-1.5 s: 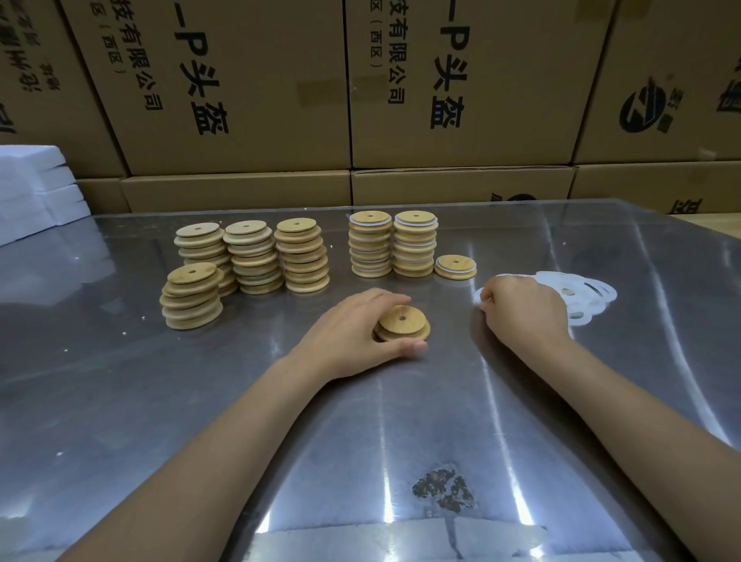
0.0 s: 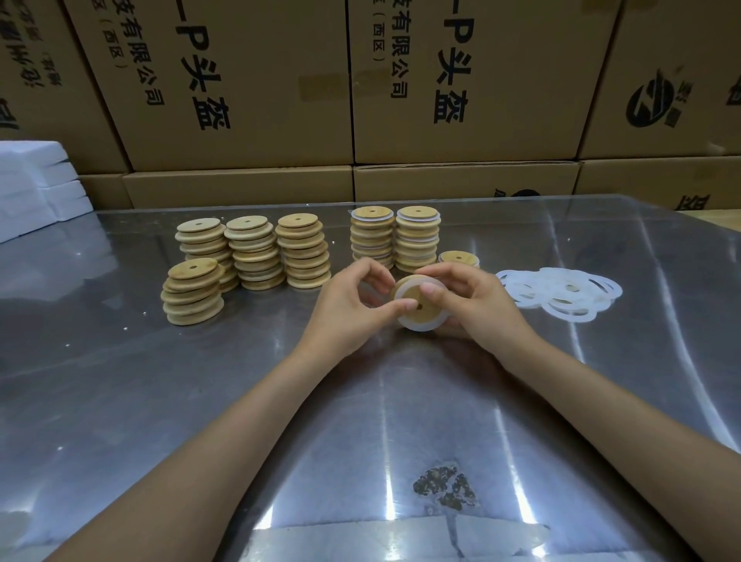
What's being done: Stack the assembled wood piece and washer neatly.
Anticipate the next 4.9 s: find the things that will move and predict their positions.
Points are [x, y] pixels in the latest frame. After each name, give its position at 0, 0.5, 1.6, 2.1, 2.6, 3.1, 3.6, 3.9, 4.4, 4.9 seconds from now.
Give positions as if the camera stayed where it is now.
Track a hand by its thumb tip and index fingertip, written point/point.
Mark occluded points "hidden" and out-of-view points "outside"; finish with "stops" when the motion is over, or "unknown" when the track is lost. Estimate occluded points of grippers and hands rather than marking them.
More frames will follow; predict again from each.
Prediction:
round wooden lid: [420, 301] [419, 301] [421, 302] [419, 302] [416, 302] [406, 302] [407, 284] [407, 287] [405, 291] [404, 299]
white ring washer: [420, 304] [418, 302] [421, 302] [419, 304] [417, 304] [409, 305] [407, 284] [408, 288] [407, 295] [405, 301]
left hand: [415, 301]/[395, 285] [405, 293]/[400, 291] [405, 295]/[401, 294] [397, 298]/[395, 298] [407, 326]/[404, 309] [420, 297]/[413, 300] [406, 282]/[413, 284] [419, 302]/[414, 287] [411, 308]/[411, 290] [430, 316]/[418, 296]
right hand: [421, 285]/[414, 272] [426, 276]/[431, 276] [432, 276]/[446, 288] [439, 276]/[452, 289] [430, 282]/[436, 287] [418, 285]/[426, 289] [430, 262]/[434, 271] [419, 276]/[432, 276] [426, 270]/[432, 275] [418, 283]/[425, 289]

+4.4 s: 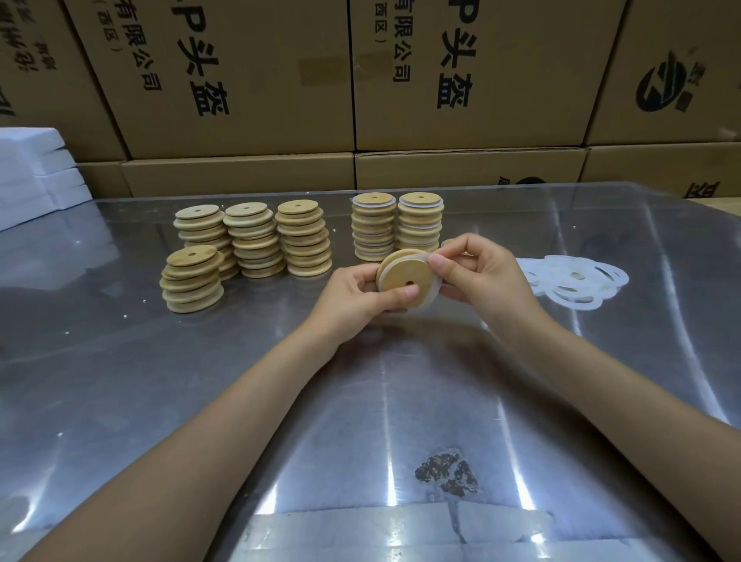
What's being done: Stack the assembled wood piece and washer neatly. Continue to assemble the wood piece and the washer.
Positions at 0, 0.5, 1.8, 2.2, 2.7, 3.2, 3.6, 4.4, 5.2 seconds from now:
round wooden lid: [408, 278] [408, 286] [394, 271] [394, 270] [398, 280] [399, 280] [459, 245] [464, 241] [463, 240]
round wooden lid: [192, 258] [192, 258] [192, 258] [192, 258] [192, 258] [192, 258] [192, 258] [208, 245] [382, 277]
white ring washer: [409, 282] [409, 287] [397, 271] [395, 269] [398, 280] [399, 281] [459, 246] stops
left hand: [413, 295]/[414, 277] [433, 303]/[420, 283] [407, 274]/[398, 259] [405, 273]/[394, 259] [415, 289]/[404, 273] [404, 262]/[408, 261] [338, 251]/[314, 217] [223, 278]/[226, 245] [382, 281]/[385, 259]
right hand: [428, 256]/[435, 261] [420, 269]/[427, 275] [415, 278]/[419, 280] [418, 274]/[422, 276] [422, 273]/[424, 277] [390, 311]/[405, 263] [442, 259]/[473, 236] [463, 246]/[485, 239] [486, 283]/[499, 265]

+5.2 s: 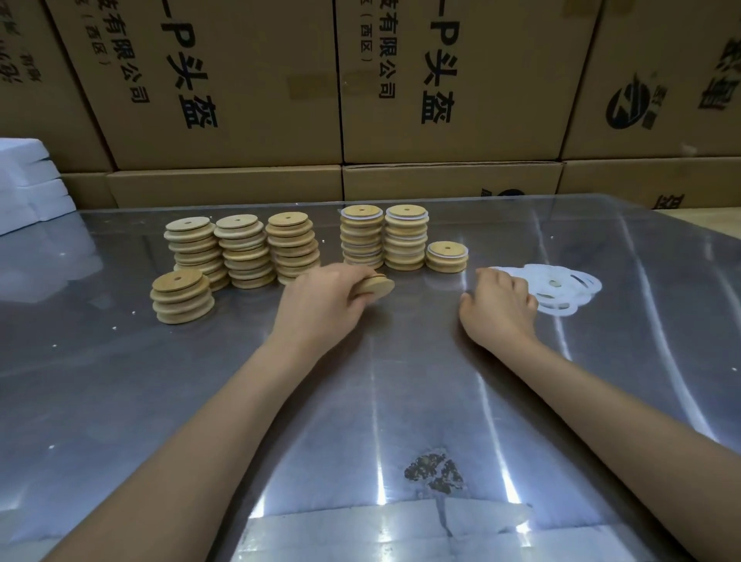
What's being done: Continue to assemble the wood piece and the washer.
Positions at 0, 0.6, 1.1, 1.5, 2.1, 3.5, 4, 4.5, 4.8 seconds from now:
round wooden lid: [370, 286] [408, 315] [403, 312] [410, 308] [406, 295] stops
white ring washer: [496, 272] [465, 279] [402, 312] [409, 309] [407, 298] stops
left hand: [370, 291]/[373, 269] [421, 336]/[406, 279] [416, 332]/[393, 267] [420, 330]/[410, 259] [397, 296]/[390, 291] [396, 285]/[392, 287] stops
right hand: [469, 291]/[481, 274] [470, 270]/[465, 261] [400, 301]/[396, 298] [406, 295]/[408, 287] [411, 279]/[411, 269] [422, 270]/[423, 277] stops

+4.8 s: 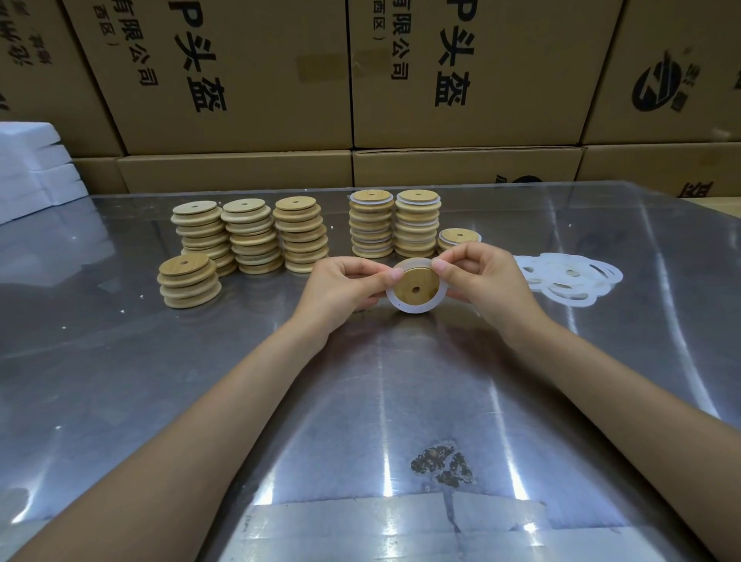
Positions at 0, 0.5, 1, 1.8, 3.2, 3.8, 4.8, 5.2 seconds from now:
round wooden lid: [417, 285] [414, 280] [405, 275] [401, 276] [394, 271] [389, 262] [415, 268] [474, 234]
white ring washer: [417, 286] [414, 283] [406, 278] [403, 278] [395, 273] [391, 262] [414, 269] [474, 235]
left hand: [403, 271]/[399, 273] [396, 278]/[387, 271] [403, 299]/[399, 281] [419, 299]/[395, 281] [420, 287]/[396, 269] [408, 269]/[397, 251] [407, 254]/[417, 252] [267, 239]/[234, 206]
right hand: [432, 261]/[434, 265] [430, 262]/[431, 269] [428, 261]/[434, 268] [418, 259]/[424, 262] [420, 258]/[425, 265] [420, 258]/[420, 267] [397, 290]/[420, 257] [456, 241]/[491, 229]

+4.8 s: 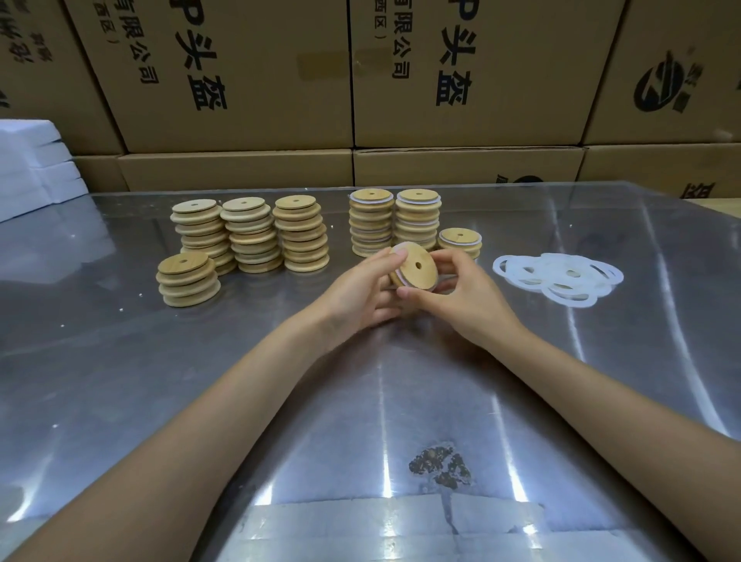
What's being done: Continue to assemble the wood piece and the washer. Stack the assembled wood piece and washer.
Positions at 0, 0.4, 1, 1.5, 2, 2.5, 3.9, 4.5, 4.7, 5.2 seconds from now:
round wooden lid: [415, 268] [474, 233] [465, 229] stops
round wooden lid: [184, 265] [184, 265] [205, 256] [256, 220] [408, 285] [420, 303] [423, 283] stops
white ring washer: [413, 269] [474, 234] [465, 230] stops
white ring washer: hidden hidden hidden hidden [514, 265] [508, 267] [422, 288] stops
left hand: [407, 253]/[417, 251] [266, 238]/[233, 205] [222, 263]/[200, 253] [269, 225]/[230, 198] [419, 284]/[393, 230] [433, 319]/[405, 258] [417, 285]/[404, 263] [405, 267]/[403, 265] [402, 266]/[399, 270] [406, 269]/[402, 272]
right hand: [396, 289]/[420, 256] [456, 240]/[491, 229] [460, 231]/[484, 221] [453, 246]/[486, 215] [490, 274]/[505, 275] [509, 260]/[501, 248] [415, 268]/[415, 262] [423, 260]/[427, 264] stops

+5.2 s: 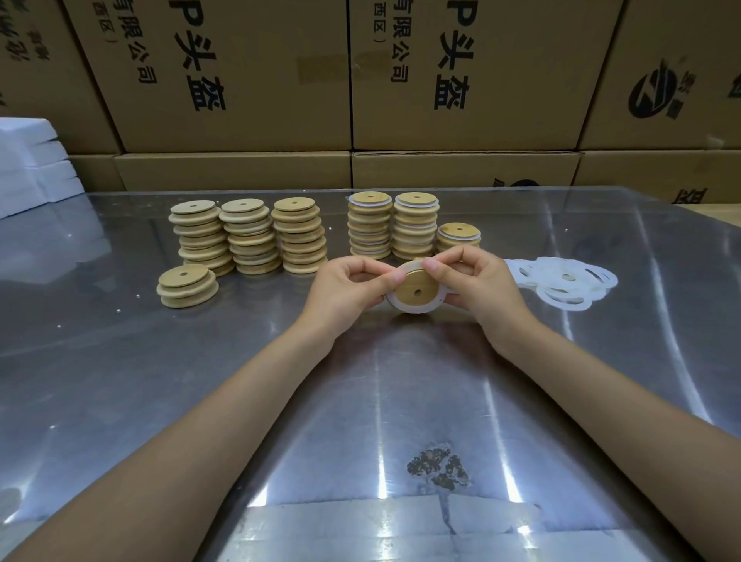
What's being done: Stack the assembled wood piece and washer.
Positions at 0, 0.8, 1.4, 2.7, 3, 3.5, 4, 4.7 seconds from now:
round wooden lid: [417, 286] [407, 283] [404, 274] [390, 274] [388, 280] [387, 273] [384, 266] [399, 275]
white ring washer: [417, 287] [409, 286] [407, 276] [393, 276] [389, 282] [388, 274] [384, 265] [399, 276]
left hand: [404, 272]/[400, 275] [403, 300]/[398, 282] [411, 296]/[394, 276] [411, 291]/[401, 268] [415, 294]/[400, 280] [410, 281]/[391, 270] [401, 263]/[387, 256] [397, 263]/[399, 247]
right hand: [424, 261]/[428, 265] [424, 273]/[433, 275] [424, 249]/[428, 255] [410, 258]/[416, 263] [400, 275]/[408, 272] [403, 263]/[412, 261] [405, 272]/[413, 270] [383, 300]/[404, 255]

